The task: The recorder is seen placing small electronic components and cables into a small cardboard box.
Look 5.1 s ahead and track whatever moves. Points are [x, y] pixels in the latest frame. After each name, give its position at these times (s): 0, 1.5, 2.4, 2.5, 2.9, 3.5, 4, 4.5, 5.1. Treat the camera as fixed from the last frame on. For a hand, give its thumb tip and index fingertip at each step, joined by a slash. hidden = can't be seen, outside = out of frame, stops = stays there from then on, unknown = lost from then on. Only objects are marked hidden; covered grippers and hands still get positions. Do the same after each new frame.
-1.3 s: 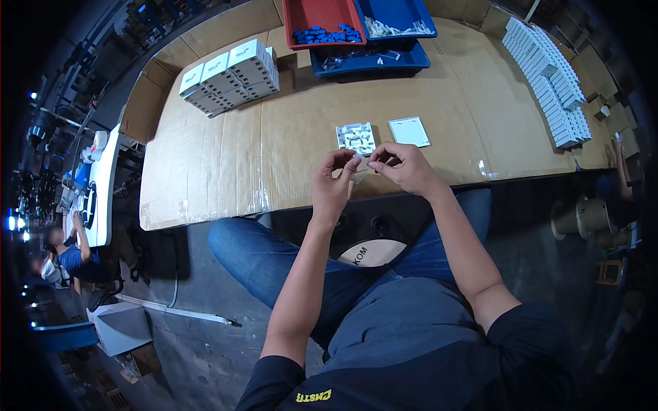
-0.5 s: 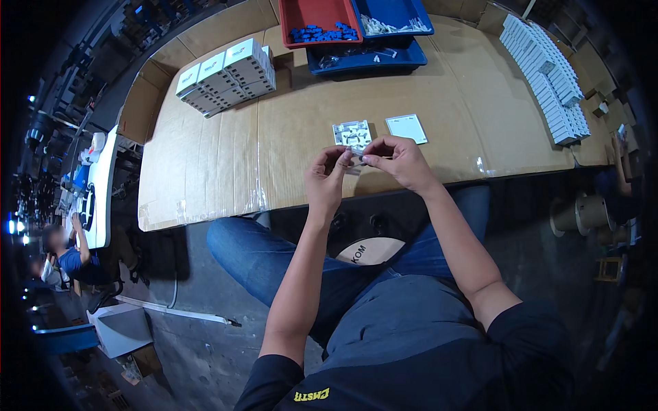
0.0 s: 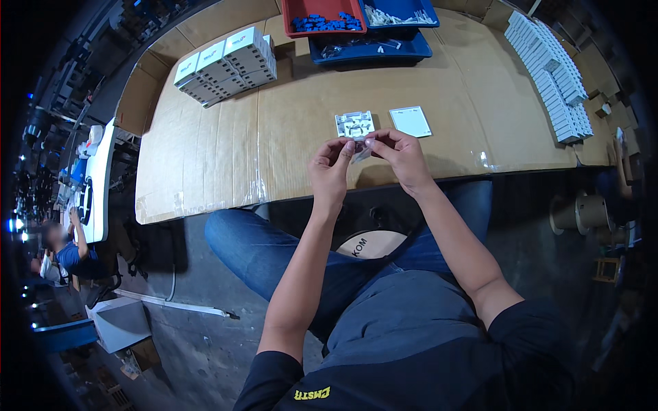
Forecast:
left hand: [350, 144]/[351, 140] [360, 149]/[360, 143] [338, 141]/[357, 146] [345, 146]/[363, 152] [348, 148]/[349, 142] [357, 152]/[352, 140] [359, 157]/[353, 139] [346, 146]/[347, 141] [343, 145]/[341, 140]
right hand: [370, 144]/[366, 138] [370, 146]/[367, 142] [376, 150]/[374, 146] [376, 153]/[373, 147] [380, 153]/[374, 148] [376, 153]/[375, 145] [374, 158]/[372, 141] [373, 158]/[371, 139] [372, 152]/[374, 135]

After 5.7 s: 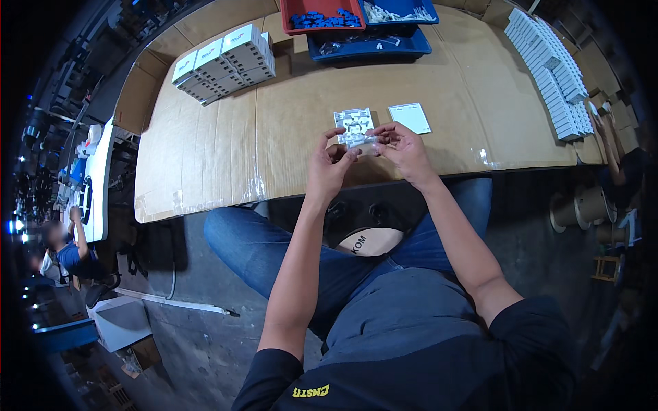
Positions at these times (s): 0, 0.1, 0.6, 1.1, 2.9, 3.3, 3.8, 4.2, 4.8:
small clear plastic bag of parts: [362, 143] [363, 143] [362, 140] [363, 143] [364, 147] [361, 149] [349, 117] [351, 119] [354, 122]
left hand: [355, 149]/[348, 134] [356, 151]/[350, 134] [348, 147]/[346, 139] [352, 151]/[347, 138] [356, 155]/[354, 148] [359, 157]/[356, 147] [340, 129]/[342, 122] [346, 144]/[345, 132] [346, 147]/[346, 133]
right hand: [374, 147]/[372, 131] [374, 149]/[370, 134] [375, 148]/[369, 134] [376, 148]/[368, 135] [377, 150]/[370, 141] [373, 152]/[368, 143] [365, 123]/[361, 118] [366, 125]/[365, 124] [372, 129]/[371, 129]

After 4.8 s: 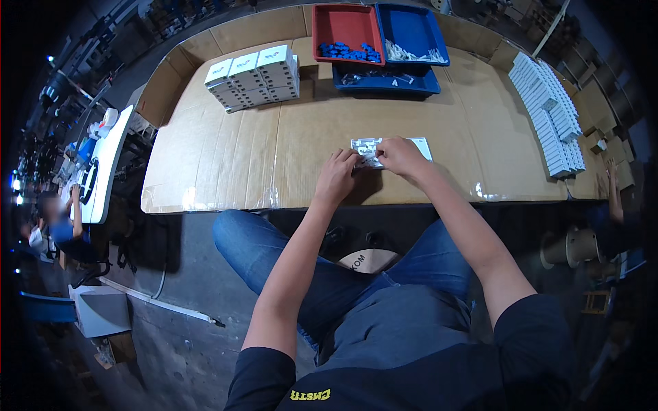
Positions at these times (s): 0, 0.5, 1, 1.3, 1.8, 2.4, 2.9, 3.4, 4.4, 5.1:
small blue connector: hidden hidden hidden [341, 47] [387, 41] [407, 97] [375, 146] [369, 146] [364, 146] [364, 148]
left hand: [357, 172]/[358, 159] [359, 176]/[361, 155] [376, 176]/[353, 141] [377, 173]/[354, 141] [373, 174]/[353, 142] [371, 177]/[352, 141] [373, 179]/[355, 137] stops
right hand: [382, 158]/[380, 158] [387, 118]/[385, 117] [347, 47]/[347, 45] [341, 48]/[342, 44] [390, 51]/[389, 40] [414, 111]/[408, 96] [381, 149]/[378, 142] [374, 155]/[374, 144] [373, 157]/[370, 148] [367, 163]/[369, 154]

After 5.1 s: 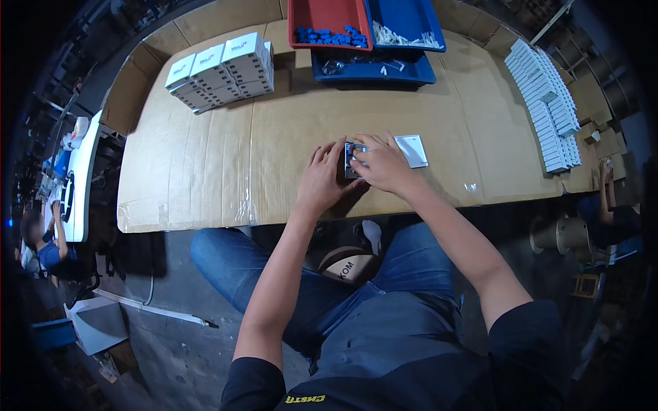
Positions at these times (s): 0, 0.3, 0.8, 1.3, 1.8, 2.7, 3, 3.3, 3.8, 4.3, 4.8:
small clear plastic bag of parts: [362, 159] [362, 159] [361, 162] [360, 176] [373, 190] [367, 192] [368, 194] hidden hidden hidden hidden
white plastic box base: [361, 160] [361, 160] [362, 164] [361, 180] [374, 193] [369, 194] [368, 197] [367, 197] [365, 192] [382, 168] [391, 182]
white square lid with logo: [410, 151] [412, 152] [425, 164] [420, 172] [399, 173] [366, 182] [363, 181] [359, 182] [364, 183] [385, 177] [391, 190]
small blue connector: [352, 148] [354, 147] [358, 150] [377, 192] [391, 206] [386, 207] [385, 206] hidden hidden hidden hidden
left hand: [359, 181]/[345, 139] [372, 181]/[339, 135] [371, 177]/[339, 140] [333, 157]/[369, 160] [347, 166]/[387, 183] [342, 167]/[379, 177] [343, 166]/[379, 176] [342, 165]/[378, 176] [350, 161]/[375, 171] [369, 177]/[351, 143] [381, 195]/[381, 175]
right hand: [355, 164]/[357, 152] [416, 163]/[414, 142] [436, 159]/[433, 152] [415, 181]/[421, 154] [409, 164]/[387, 150] [373, 188]/[362, 169] [371, 185]/[360, 169] [366, 190]/[358, 170] [368, 193]/[367, 164] [400, 180]/[404, 154] [396, 198]/[396, 180]

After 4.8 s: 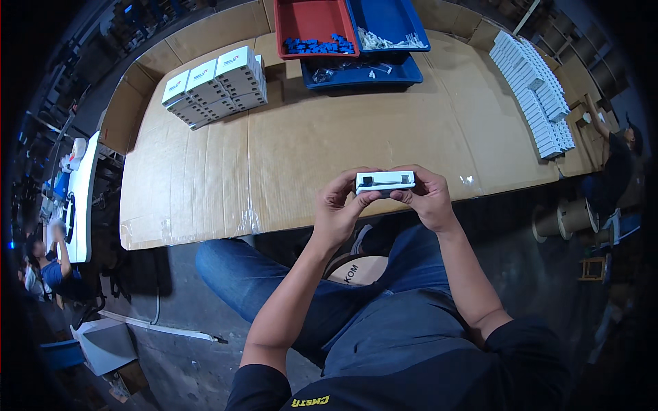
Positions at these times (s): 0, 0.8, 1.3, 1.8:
white plastic box base: [386, 180] [377, 181] [378, 162] [498, 162]
white square lid with logo: [386, 186] [370, 179] [372, 160] [499, 159]
left hand: [377, 193]/[375, 174] [360, 184]/[379, 187] [380, 205]/[363, 173] [366, 193]/[355, 174]
right hand: [392, 194]/[390, 177] [395, 172]/[395, 150] [372, 186]/[393, 150] [506, 164]/[496, 162]

